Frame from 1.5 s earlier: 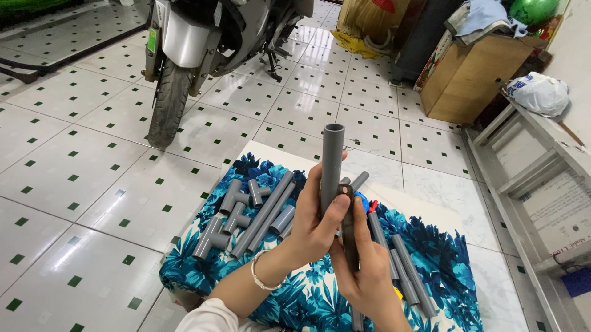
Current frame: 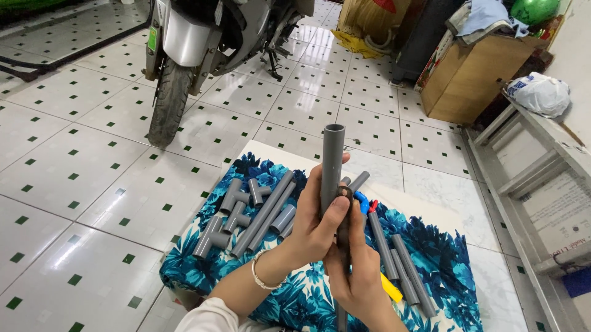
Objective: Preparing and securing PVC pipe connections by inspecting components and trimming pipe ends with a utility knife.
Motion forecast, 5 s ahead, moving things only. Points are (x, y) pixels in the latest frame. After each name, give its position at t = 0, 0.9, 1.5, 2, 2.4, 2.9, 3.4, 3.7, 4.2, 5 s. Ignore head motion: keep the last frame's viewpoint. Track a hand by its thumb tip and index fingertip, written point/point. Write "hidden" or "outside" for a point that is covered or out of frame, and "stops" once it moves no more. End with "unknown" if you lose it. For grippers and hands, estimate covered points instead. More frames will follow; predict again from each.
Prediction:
knife with dark brown blade and gray handle: (344, 237) (343, 237) (342, 236) (342, 235) (342, 235) (342, 229) (343, 224) (339, 228) (340, 235) (345, 238)
left hand: (345, 199)/(346, 156) (346, 199)/(346, 154) (347, 198)/(348, 154) (347, 197)/(351, 156) (346, 198)/(353, 157) (346, 192)/(353, 156) (349, 183)/(357, 152) (339, 188)/(341, 152) (330, 197)/(338, 158) (331, 204)/(345, 176)
right hand: (328, 250)/(352, 202) (329, 249)/(353, 201) (330, 248)/(354, 200) (330, 247)/(354, 199) (330, 246)/(354, 198) (328, 239)/(350, 195) (331, 232)/(353, 188) (329, 238)/(345, 195) (331, 247)/(346, 204) (334, 249)/(349, 210)

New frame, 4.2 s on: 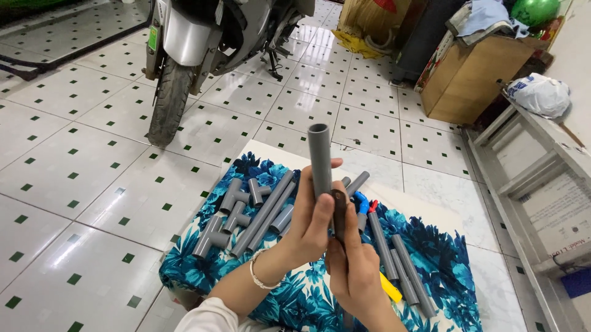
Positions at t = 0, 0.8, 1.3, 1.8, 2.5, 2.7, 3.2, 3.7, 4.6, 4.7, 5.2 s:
gray PVC pipe: (322, 176) (326, 183) (306, 182) (317, 186) (321, 187) (319, 187) (321, 184) (326, 179) stops
left hand: (330, 197)/(338, 158) (331, 204)/(344, 175) (299, 196)/(322, 167) (316, 202)/(334, 174) (318, 203)/(340, 183) (315, 204)/(338, 182) (326, 205)/(341, 181) (341, 200)/(344, 177) stops
right hand: (331, 247)/(345, 204) (334, 248)/(349, 210) (322, 253)/(333, 209) (331, 250)/(342, 208) (333, 251)/(346, 209) (331, 252)/(343, 210) (328, 249)/(343, 208) (330, 246)/(348, 205) stops

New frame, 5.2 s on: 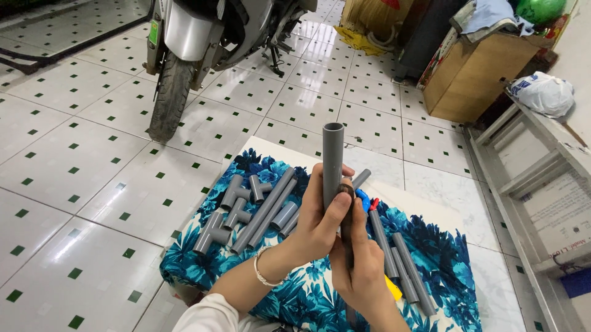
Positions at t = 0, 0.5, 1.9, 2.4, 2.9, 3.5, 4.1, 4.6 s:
gray PVC pipe: (331, 173) (331, 167) (319, 167) (321, 167) (327, 164) stops
left hand: (346, 197)/(351, 172) (348, 184)/(351, 164) (335, 185)/(339, 160) (340, 186)/(341, 162) (344, 185)/(346, 162) (343, 191)/(346, 167) stops

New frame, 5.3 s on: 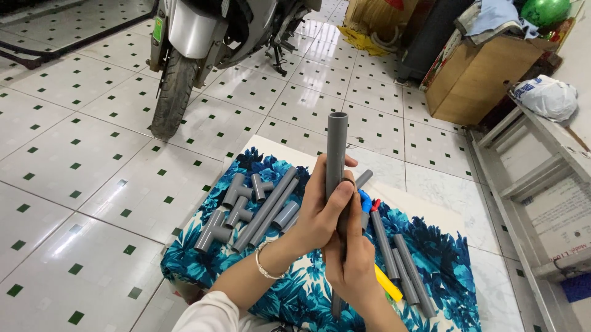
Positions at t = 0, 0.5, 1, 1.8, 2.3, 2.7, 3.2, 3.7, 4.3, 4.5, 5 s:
gray PVC pipe: (335, 163) (337, 159) (337, 158) (329, 159) (313, 159) (323, 162) (326, 162) (320, 162) stops
left hand: (350, 184)/(355, 162) (352, 178)/(356, 157) (351, 177)/(355, 156) (343, 177)/(348, 156) (327, 174)/(331, 152) (337, 180)/(343, 161) stops

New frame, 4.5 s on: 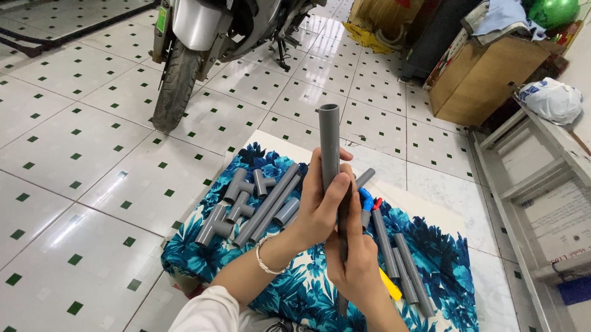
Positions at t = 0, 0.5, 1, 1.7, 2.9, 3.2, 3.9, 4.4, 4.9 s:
left hand: (346, 177)/(351, 157) (346, 176)/(350, 156) (346, 175)/(349, 161) (342, 174)/(347, 154) (328, 181)/(349, 162) (325, 180)/(350, 163) (324, 177)/(349, 160) (332, 181)/(353, 164) (334, 182)/(356, 166)

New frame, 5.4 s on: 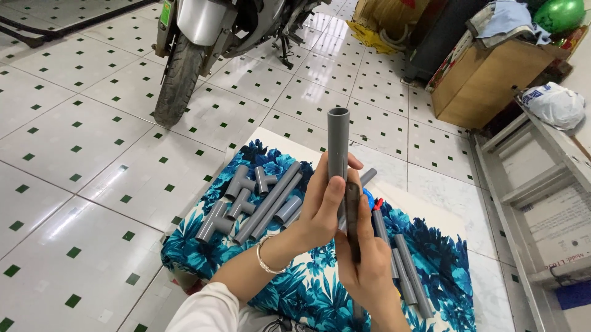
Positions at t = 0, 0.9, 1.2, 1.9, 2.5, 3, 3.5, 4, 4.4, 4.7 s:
gray PVC pipe: (337, 164) (345, 150) (345, 149) (326, 159) (336, 167) (338, 169) (338, 168) stops
knife with dark brown blade and gray handle: (353, 228) (346, 217) (347, 218) (346, 225) (352, 230) stops
left hand: (341, 180)/(360, 165) (353, 165)/(365, 154) (352, 166)/(364, 154) (339, 180)/(348, 164) (341, 186)/(356, 181) (344, 188)/(359, 180) (345, 187)/(359, 179) (352, 188)/(360, 181) (355, 183)/(359, 177) (355, 184)/(360, 177)
right hand: (340, 236)/(361, 196) (334, 223)/(359, 181) (338, 223)/(360, 182) (337, 238)/(353, 199) (343, 240)/(360, 198) (344, 239)/(363, 197) (344, 240)/(362, 197) (342, 238)/(364, 195) (342, 232)/(364, 186) (342, 233)/(365, 189)

